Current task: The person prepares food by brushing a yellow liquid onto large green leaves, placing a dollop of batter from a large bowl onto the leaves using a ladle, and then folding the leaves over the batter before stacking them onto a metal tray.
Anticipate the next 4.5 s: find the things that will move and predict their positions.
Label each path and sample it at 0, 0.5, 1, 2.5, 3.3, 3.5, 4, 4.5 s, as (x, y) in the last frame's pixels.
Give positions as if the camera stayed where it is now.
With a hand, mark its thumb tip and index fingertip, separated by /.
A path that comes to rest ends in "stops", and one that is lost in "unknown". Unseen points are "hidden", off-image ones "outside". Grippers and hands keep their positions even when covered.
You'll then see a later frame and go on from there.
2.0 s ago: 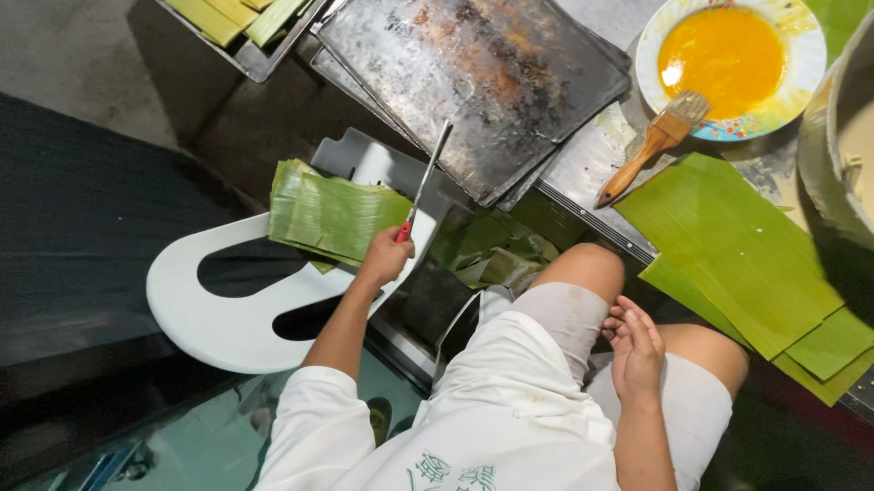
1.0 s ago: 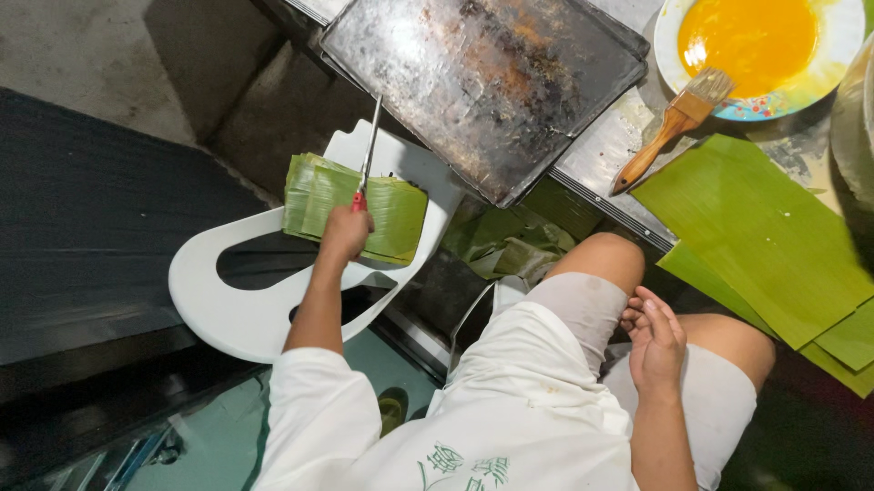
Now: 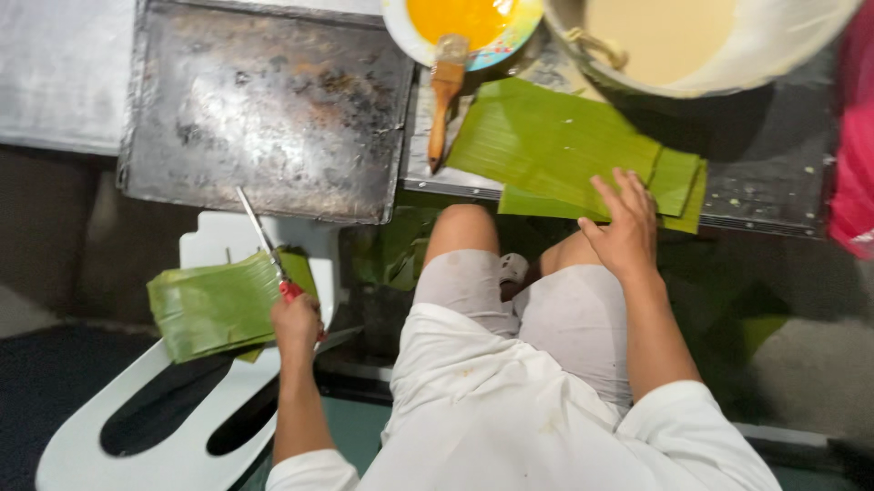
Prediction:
red-handled metal tongs: (279, 269) (250, 331) (269, 284) (749, 199) stops
wooden pastry brush: (445, 95) (445, 95) (445, 95) (551, 125) (536, 90) stops
cream plastic ladle: (597, 48) (597, 48) (597, 48) (597, 48) (597, 48) (608, 51) outside (636, 83)
green banana leaf sheet: (553, 143) (599, 146) (589, 133) (611, 135) stops
left hand: (309, 299)/(316, 307) (305, 346)/(302, 338) (340, 309)/(322, 293) (533, 174)/(535, 142) (561, 25)/(565, 2) (589, 21)/(587, 10) outside (602, 64)/(589, 58)
right hand: (583, 219)/(594, 184) (640, 223)/(649, 193) (610, 201)/(613, 179) (621, 200)/(625, 196) (624, 209)/(630, 207) (617, 215)/(623, 211) (623, 216)/(630, 214) (629, 215)/(633, 208)

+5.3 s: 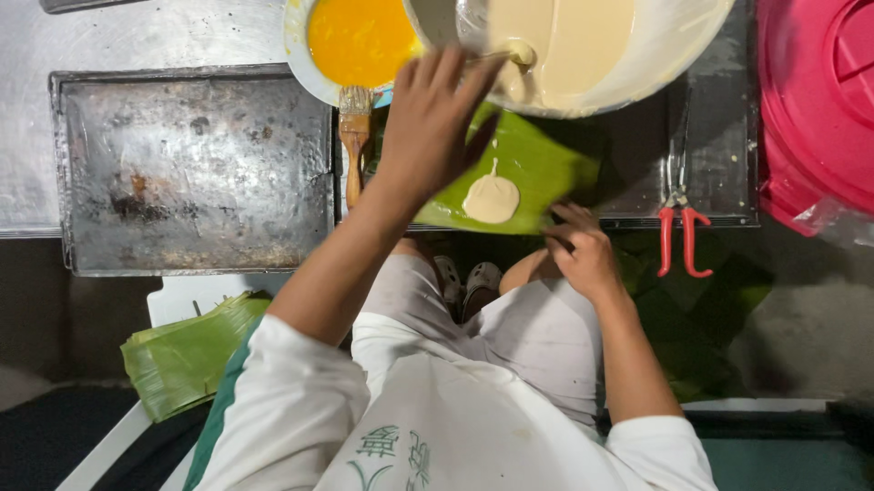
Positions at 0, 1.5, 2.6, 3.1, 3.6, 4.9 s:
wooden pastry brush: (354, 143) (354, 143) (354, 143) (354, 143) (354, 143) (310, 116)
cream plastic ladle: (497, 55) (463, 66) stops
green banana leaf sheet: (498, 177) (472, 189) (482, 198) (316, 178) (254, 169) (273, 166)
left hand: (476, 135)/(489, 76) (556, 243)/(538, 177) (477, 205)/(464, 176) (292, 217)/(289, 205) (273, 219)/(270, 196) (328, 134)/(323, 113)
right hand: (552, 239)/(548, 229) (546, 214)/(567, 197) (533, 217)/(529, 202) (343, 152)/(342, 119) (332, 180)/(329, 166) (521, 235)/(523, 208)

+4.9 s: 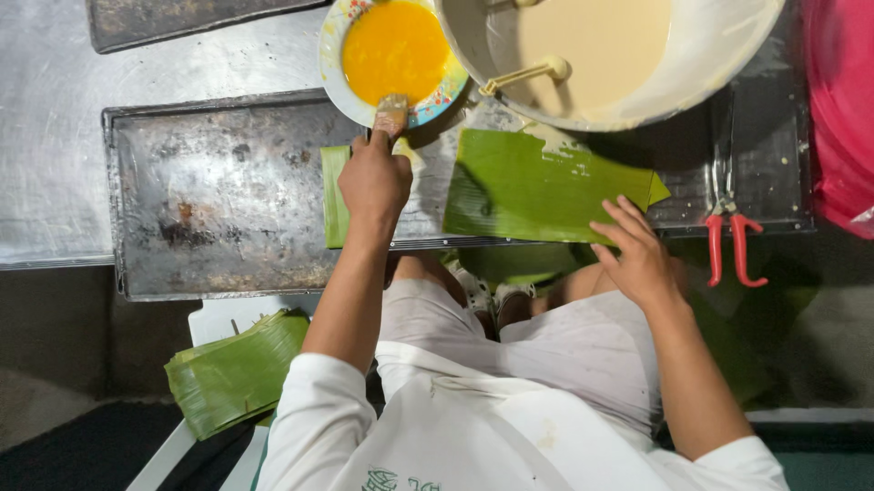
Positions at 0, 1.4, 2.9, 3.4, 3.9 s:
wooden pastry brush: (384, 139) hidden (394, 155) stops
cream plastic ladle: (526, 74) (526, 74) (555, 103) (532, 64) (532, 64)
green banana leaf sheet: (546, 187) (599, 172) (599, 172) (570, 179) (571, 194)
left hand: (391, 155)/(385, 135) (472, 88)/(467, 66) (513, 148)/(509, 136) (478, 227)/(495, 198) (504, 185)/(504, 162)
right hand: (592, 248)/(593, 220) (591, 249)/(602, 249) (613, 243)/(613, 233) (618, 235)/(620, 226) (623, 209)/(623, 187)

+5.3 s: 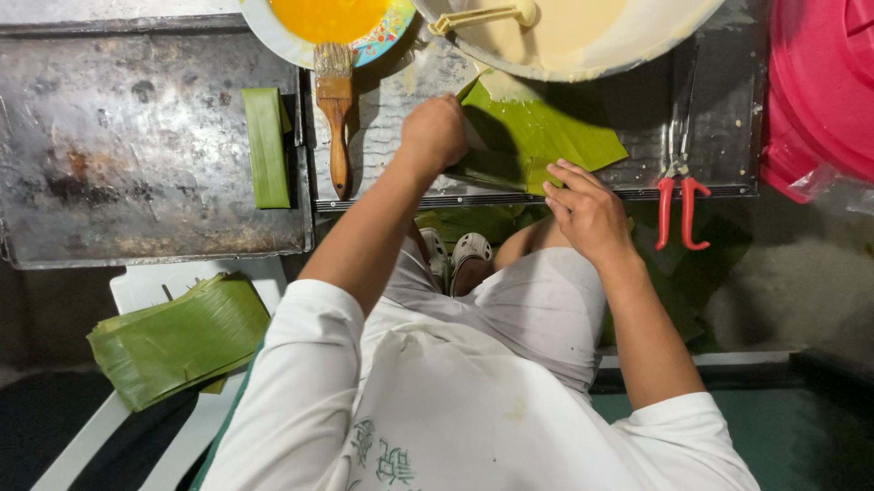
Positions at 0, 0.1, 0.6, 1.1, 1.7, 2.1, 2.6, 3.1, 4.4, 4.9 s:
green banana leaf sheet: (503, 170) (509, 169) (510, 195) (268, 202) (285, 165) stops
stack of banana leaves: (180, 340) (180, 340) (180, 340) (180, 340) (180, 340) (180, 340) (141, 399) (164, 380) outside (529, 165)
left hand: (454, 133)/(448, 118) (472, 132)/(452, 111) (456, 188)/(454, 167) (243, 247)/(234, 230) (121, 316)/(108, 309) (214, 346)/(174, 354) (247, 339)/(188, 341) (233, 361)/(249, 396) (91, 487)/(75, 467) (460, 245)/(416, 196)
right hand: (549, 199)/(545, 186) (551, 201)/(547, 188) (548, 178)/(545, 168) (263, 165)/(252, 125) (289, 178)/(276, 161) (436, 191)/(430, 174) (507, 203)/(512, 190) (507, 215)/(510, 203) (168, 420)/(87, 436) (615, 182)/(604, 157)

